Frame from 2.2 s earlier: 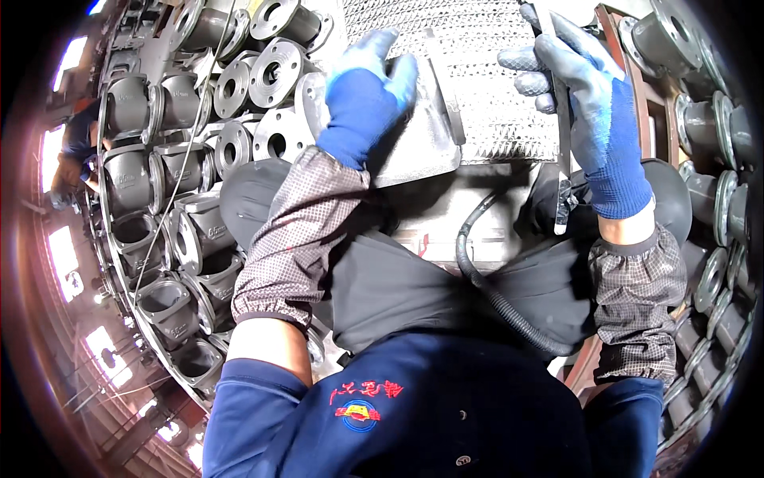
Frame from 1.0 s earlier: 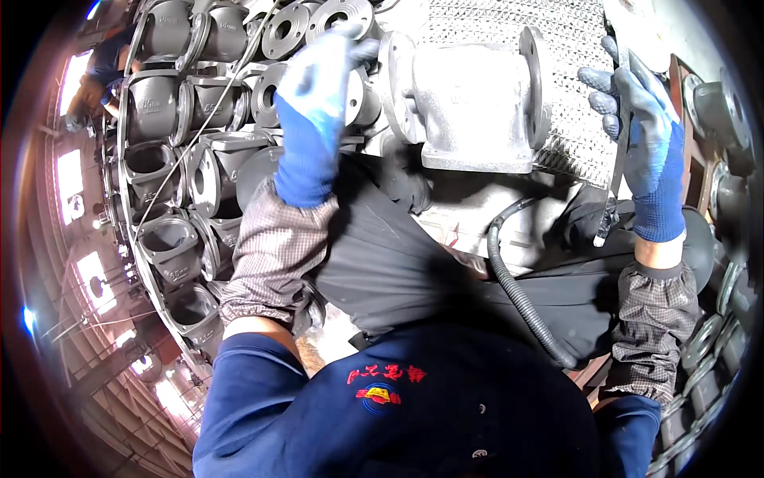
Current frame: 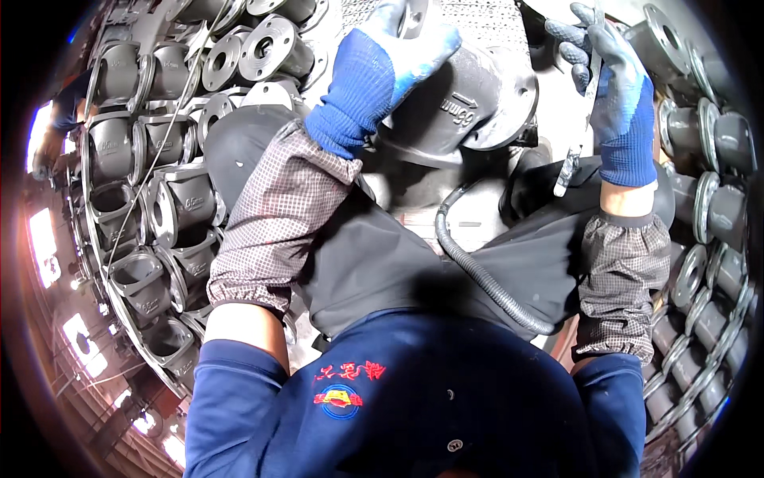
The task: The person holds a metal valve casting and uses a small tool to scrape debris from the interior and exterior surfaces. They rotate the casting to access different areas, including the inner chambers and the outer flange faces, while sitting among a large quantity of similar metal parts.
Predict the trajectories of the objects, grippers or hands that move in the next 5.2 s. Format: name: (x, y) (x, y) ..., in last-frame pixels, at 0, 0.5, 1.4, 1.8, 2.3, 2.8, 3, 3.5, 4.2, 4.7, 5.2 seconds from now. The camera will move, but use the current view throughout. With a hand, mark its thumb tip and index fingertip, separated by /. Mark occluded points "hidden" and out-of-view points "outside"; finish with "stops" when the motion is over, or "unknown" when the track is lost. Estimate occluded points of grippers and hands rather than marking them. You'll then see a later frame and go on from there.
gray flanged valve casting: (451, 90) (459, 96) (458, 97) (403, 109) (382, 95) (411, 111) (401, 107) (515, 114) (662, 124) (660, 118) (659, 103)
thin flat metal scraper: (589, 102) (587, 123) (544, 72) (479, 58) (484, 61) (488, 82) (489, 89) (604, 119) (686, 175) (684, 163) hidden
left hand: (469, 42)/outside (474, 162)/(526, 119) (377, 89)/(385, 61) (326, 72)/(356, 71) (318, 66)/(322, 41) (374, 74)/(368, 46) (354, 51)/(353, 39) (480, 49)/(476, 49) (675, 93)/(669, 89) (657, 92)/(643, 92) (653, 78)/(647, 81)
right hand: (603, 29)/(575, 12) (605, 48)/(577, 37) (526, 59)/(519, 43) (457, 59)/(439, 34) (455, 58)/(449, 47) (484, 69)/(466, 79) (470, 73)/(459, 83) (593, 104)/(580, 107) (688, 154)/(683, 151) (689, 144)/(684, 143) (685, 144)/(679, 137)

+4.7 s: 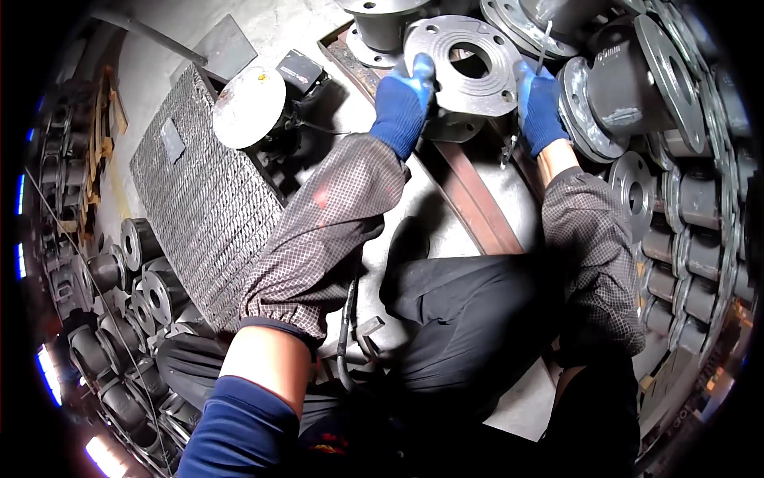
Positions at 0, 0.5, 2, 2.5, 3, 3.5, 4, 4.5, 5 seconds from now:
gray flanged valve casting: (463, 74) (446, 58) (455, 67) stops
gray flanged valve casting: (100, 277) (100, 277) (100, 277) (115, 262) (107, 279) (129, 296) (151, 325) (181, 349) (200, 363)
thin flat metal scraper: (531, 86) hidden (264, 242) (246, 254) (245, 255) (254, 250) (264, 238) (199, 222) (203, 251)
left hand: (423, 61)/(418, 72) (413, 46)/(414, 55) (133, 273)/(128, 269) (103, 270)/(93, 264) (104, 278)/(87, 264) (124, 297)/(113, 282) (142, 323)/(127, 305) (196, 347)/(166, 326) (217, 384)/(199, 367)
right hand: (516, 61)/(515, 63) (512, 66)/(501, 66) (255, 238)/(233, 221) (246, 239)/(223, 225) (244, 240)/(220, 227) (255, 240)/(224, 225) (254, 239)/(231, 217) (190, 217)/(175, 208) (189, 260)/(192, 250)

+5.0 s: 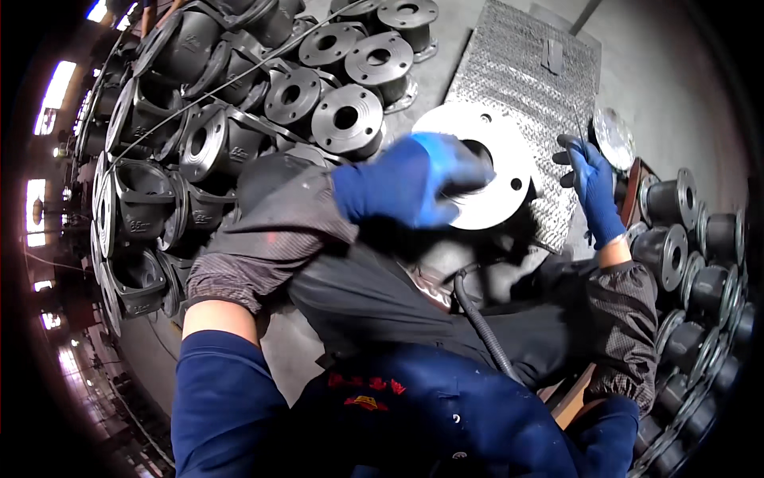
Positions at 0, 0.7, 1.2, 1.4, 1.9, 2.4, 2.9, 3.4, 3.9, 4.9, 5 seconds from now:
gray flanged valve casting: (473, 167) (471, 168) (471, 168) (471, 168) (471, 168) (495, 180) (532, 207) (495, 193) (505, 188) (485, 177) (481, 177)
thin flat metal scraper: (585, 161) (621, 197) (645, 170) (622, 156) (593, 174) (570, 170) (602, 173) (588, 192) (575, 197) (546, 215) (544, 214)
left hand: (455, 196)/(488, 173) (449, 291)/(451, 287) (443, 315)/(440, 317) (475, 298)/(459, 298) (389, 91)/(395, 98) (492, 121)/(479, 124) (550, 175)/(529, 159) (442, 137)/(456, 119) (489, 161)/(485, 120) (454, 135)/(456, 115) (443, 126)/(447, 117)
right hand: (572, 145)/(563, 139) (634, 138)/(611, 122) (631, 161)/(618, 146) (613, 151)/(595, 142) (581, 151)/(561, 159) (561, 146)/(545, 151) (581, 176)/(578, 156) (580, 170)/(563, 156) (564, 184)/(552, 159) (537, 195)/(533, 177) (534, 193)/(530, 178)

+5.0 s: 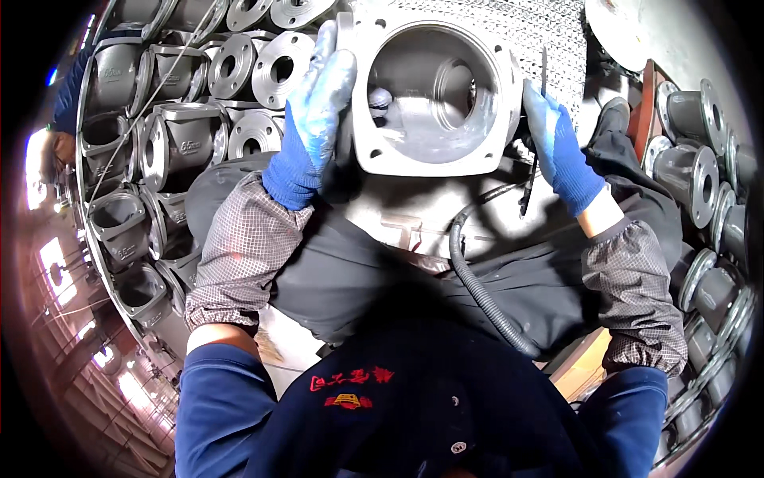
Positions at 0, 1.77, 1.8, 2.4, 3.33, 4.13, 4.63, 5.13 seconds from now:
gray flanged valve casting: (432, 96) (431, 69) (432, 68) (398, 52) (413, 33) (417, 74) stops
thin flat metal scraper: (537, 129) (514, 137) (516, 139) (510, 94) (511, 97) (510, 145) hidden hidden
left hand: (345, 49)/(365, 34) (370, 57)/(383, 12) (378, 56)/(390, 10) (308, 17)/(333, 7) (345, 20)/outside outside/(360, 7) (321, 10)/outside (351, 38)/(352, 0)
right hand: (519, 103)/(512, 84) (507, 41)/(486, 51) (509, 43)/(489, 54) (496, 43)/(476, 57) (508, 37)/(486, 36) (499, 55)/(489, 54) (593, 129)/(584, 126) (492, 185)/(499, 193)

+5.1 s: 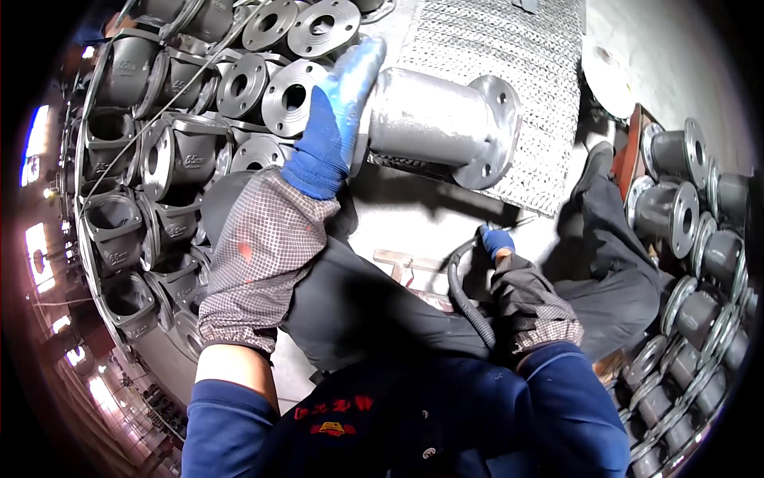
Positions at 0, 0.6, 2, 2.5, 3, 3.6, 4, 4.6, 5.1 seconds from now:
thin flat metal scraper: hidden hidden (362, 267) (388, 229) (384, 236) (387, 231) (387, 244) stops
pencil grinder with ribbed hose: (475, 243) (447, 269) (352, 214) (371, 208) (372, 209) (369, 215) (372, 215) (377, 205) (380, 206)
left hand: (376, 79)/(381, 42) (357, 31)/(386, 43) (369, 97)/(374, 49) (366, 102)/(379, 67) (371, 110)/(383, 73) (367, 106)/(380, 70) (363, 97)/(379, 67) (369, 100)/(383, 66) (372, 103)/(383, 69)
right hand: (481, 225)/(487, 233) (457, 262)/(459, 265) (376, 156)/(339, 186) (379, 169)/(344, 186) (380, 171)/(342, 188) (373, 173)/(349, 188) (377, 193)/(334, 206) (377, 181)/(335, 201) (384, 175)/(335, 195)

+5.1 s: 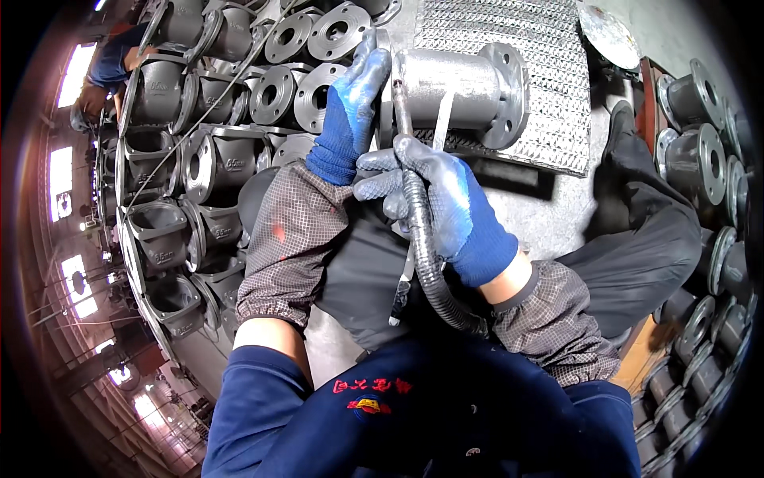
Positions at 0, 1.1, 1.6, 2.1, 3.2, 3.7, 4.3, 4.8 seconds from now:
thin flat metal scraper: (424, 201) (434, 193) (434, 192) (442, 176) (437, 183) (432, 190) (442, 205) (441, 199)
pencil grinder with ribbed hose: (407, 153) (414, 155) (412, 159) (417, 158) (413, 169) (410, 159) (427, 154) (420, 162)
left hand: (391, 80)/(395, 49) (393, 78)/(397, 44) (393, 79)/(398, 44) (392, 77)/(394, 45) (387, 77)/(394, 49) (389, 81)/(394, 48) (405, 94)/(413, 65) (402, 96)/(412, 70)
right hand: (410, 135)/(369, 161) (415, 138)/(375, 169) (413, 143)/(374, 172) (417, 150)/(389, 178) (410, 163)/(390, 181) (412, 144)/(375, 169) (426, 142)/(390, 161) (423, 145)/(386, 166)

